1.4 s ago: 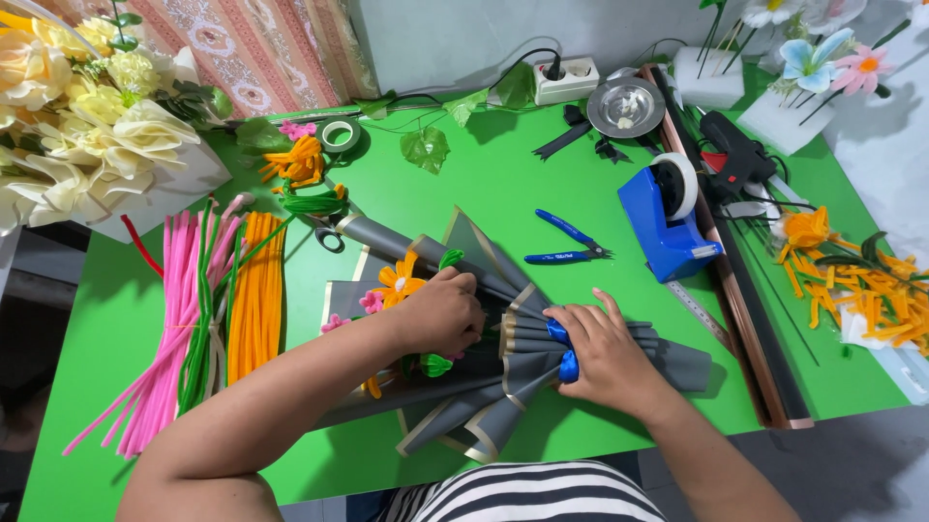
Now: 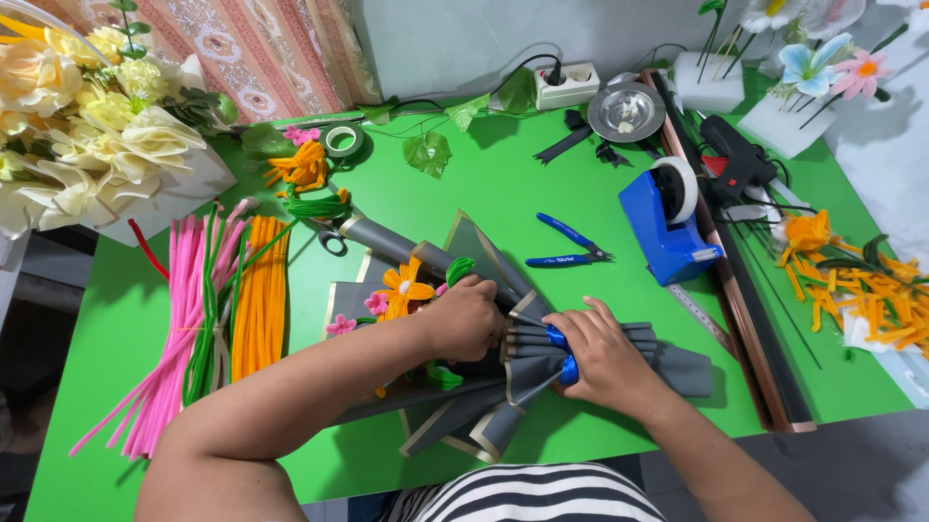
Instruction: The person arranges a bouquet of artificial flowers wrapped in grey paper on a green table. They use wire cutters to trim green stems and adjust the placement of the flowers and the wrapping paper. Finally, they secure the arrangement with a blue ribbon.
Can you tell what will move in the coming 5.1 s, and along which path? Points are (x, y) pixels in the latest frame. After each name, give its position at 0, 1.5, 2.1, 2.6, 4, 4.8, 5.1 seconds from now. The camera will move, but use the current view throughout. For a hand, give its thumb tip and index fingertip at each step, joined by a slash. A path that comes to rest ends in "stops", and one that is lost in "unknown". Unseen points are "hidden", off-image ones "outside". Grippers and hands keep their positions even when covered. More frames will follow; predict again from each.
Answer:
flower bouquet in grey paper with blue ribbon: (508, 339) (485, 351) (486, 340) (498, 342) stops
left hand: (496, 344)/(488, 337) (373, 403)/(375, 375) (423, 404)/(421, 389) (428, 402)/(439, 385) (419, 381)/(426, 357) (411, 391)/(421, 373) (350, 384)/(356, 354)
right hand: (554, 386)/(545, 317) (494, 346)/(503, 330) (491, 334)/(499, 329) (498, 338)/(504, 330) (499, 335)/(508, 326) (487, 338)/(489, 321) (534, 317)/(532, 302)

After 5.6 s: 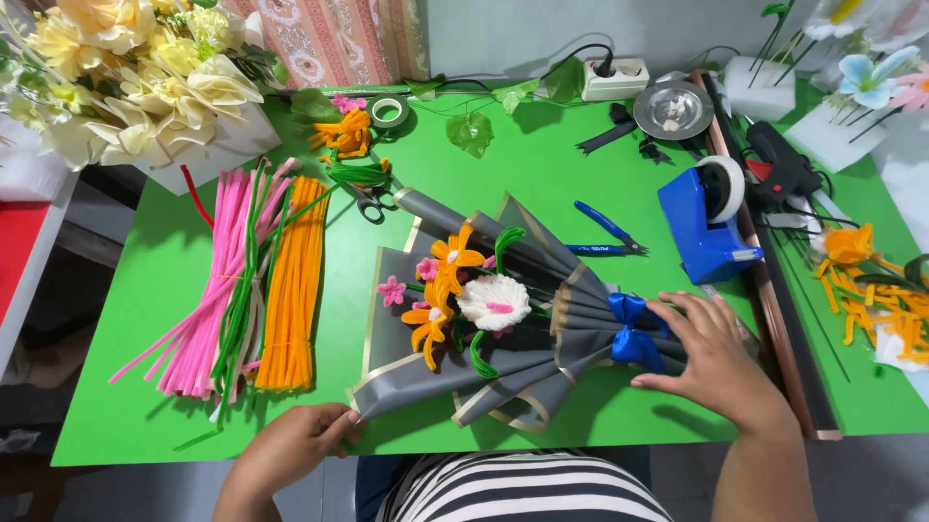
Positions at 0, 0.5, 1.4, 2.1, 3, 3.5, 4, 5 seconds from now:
flower bouquet in grey paper with blue ribbon: (549, 318) (548, 310) (545, 271) (532, 275) (516, 246) (511, 239) (504, 241) (504, 245)
left hand: (358, 415)/(362, 442) (365, 406)/(372, 371) (523, 354)/(517, 343) (539, 328)/(539, 320) (512, 266)/(493, 270) (493, 267)/(426, 254) (454, 270)/(478, 269) (477, 272)/(487, 282)
right hand: (634, 386)/(644, 303) (604, 361)/(612, 266) (623, 303)/(630, 266) (586, 337)/(573, 288) (526, 280)/(545, 261) (569, 251)/(579, 231) (499, 241)/(486, 253) (473, 241)/(467, 222)

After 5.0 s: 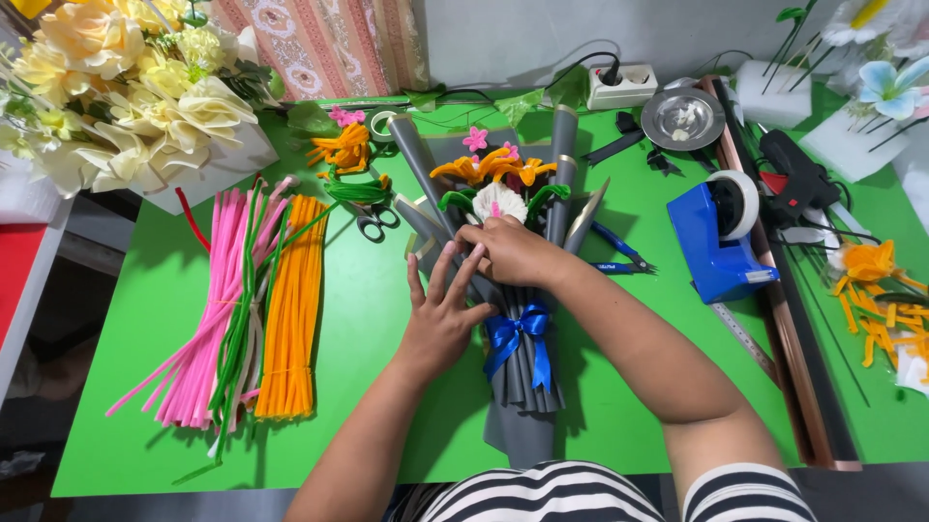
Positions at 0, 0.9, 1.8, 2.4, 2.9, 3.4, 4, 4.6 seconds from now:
left hand: (480, 300)/(491, 310) (474, 290)/(494, 296) (479, 289)/(498, 296) (459, 284)/(482, 287) (429, 271)/(438, 253) (458, 289)/(466, 269) (427, 297)/(384, 282) (490, 345)/(486, 344)
right hand: (476, 263)/(469, 245) (495, 288)/(506, 272) (490, 270)/(486, 256) (549, 281)/(544, 269) (580, 274)/(577, 261) (561, 296)/(575, 284) (579, 304)/(587, 312) (563, 342)/(564, 351)

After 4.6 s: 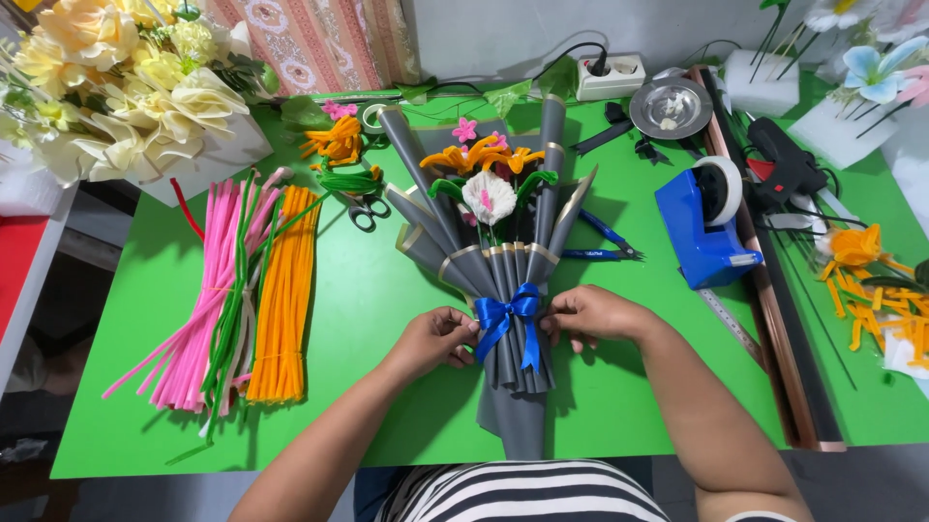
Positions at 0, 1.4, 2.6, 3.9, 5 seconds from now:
left hand: (476, 327)/(473, 327) (474, 319)/(471, 315) (486, 284)/(489, 269) (481, 289)/(486, 275) (499, 350)/(516, 368)
right hand: (548, 325)/(550, 334) (548, 315)/(549, 326) (502, 241)/(495, 235) (518, 265)/(516, 258) (546, 353)/(532, 356)

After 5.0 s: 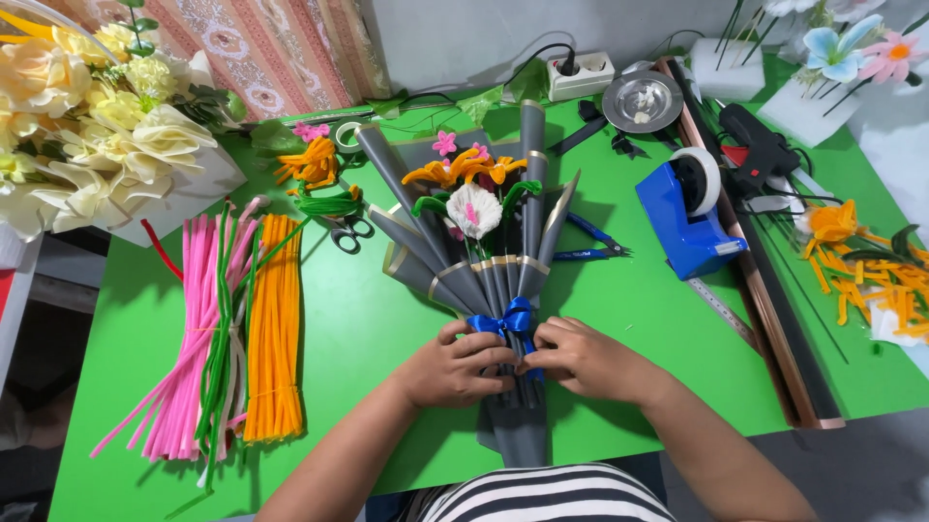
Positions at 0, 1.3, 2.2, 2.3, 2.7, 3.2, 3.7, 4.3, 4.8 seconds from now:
flower bouquet in grey paper with blue ribbon: (493, 265) (499, 259) (501, 252) (501, 253) (501, 253) (499, 256) (507, 260) (514, 248) (517, 241)
left hand: (496, 368)/(515, 383) (490, 371)/(459, 329) (507, 412)/(502, 414) (499, 404)/(501, 411) (509, 412)/(510, 392) (523, 417)/(517, 382) (534, 425)/(492, 341) (532, 388)/(543, 362) (556, 383)/(530, 339)
right hand: (543, 363)/(530, 367) (541, 317)/(551, 281) (548, 311)/(541, 283) (548, 311)/(540, 283) (548, 310)/(539, 283) (542, 313)/(538, 281) (571, 394)/(579, 327) (575, 382)/(593, 311) (580, 378)/(602, 298)

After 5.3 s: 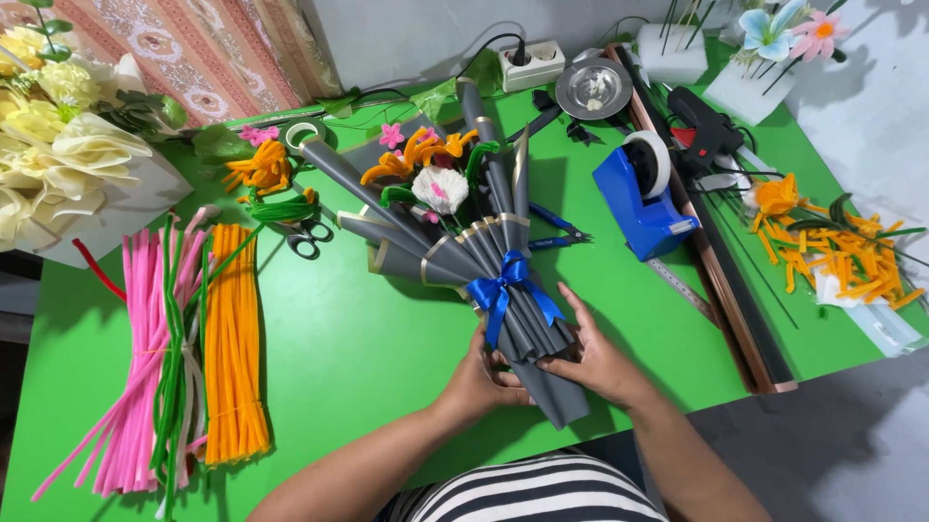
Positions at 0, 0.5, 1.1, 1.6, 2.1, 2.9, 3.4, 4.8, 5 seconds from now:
flower bouquet in grey paper with blue ribbon: (480, 235) (480, 232) (480, 230) (480, 230) (478, 231) (481, 229) (493, 226) (501, 208) (500, 208)
small piece of clear tape: hidden hidden (665, 205) (676, 225) (680, 228) (665, 279) (582, 380) (577, 382) (576, 371)
left hand: (541, 405)/(497, 321) (529, 378)/(483, 320) (529, 380)/(484, 310) (527, 380)/(484, 310) (532, 379)/(482, 319) (538, 381)/(481, 318) (563, 369)/(521, 303) (565, 326)/(540, 297) (563, 326)/(531, 296)
right hand: (540, 365)/(561, 280) (667, 255)/(677, 227) (663, 197)/(664, 219) (682, 220)/(676, 230) (683, 229)/(677, 241) (680, 280)/(669, 284) (568, 408)/(580, 383) (581, 395)/(576, 379) (577, 383)/(578, 372)

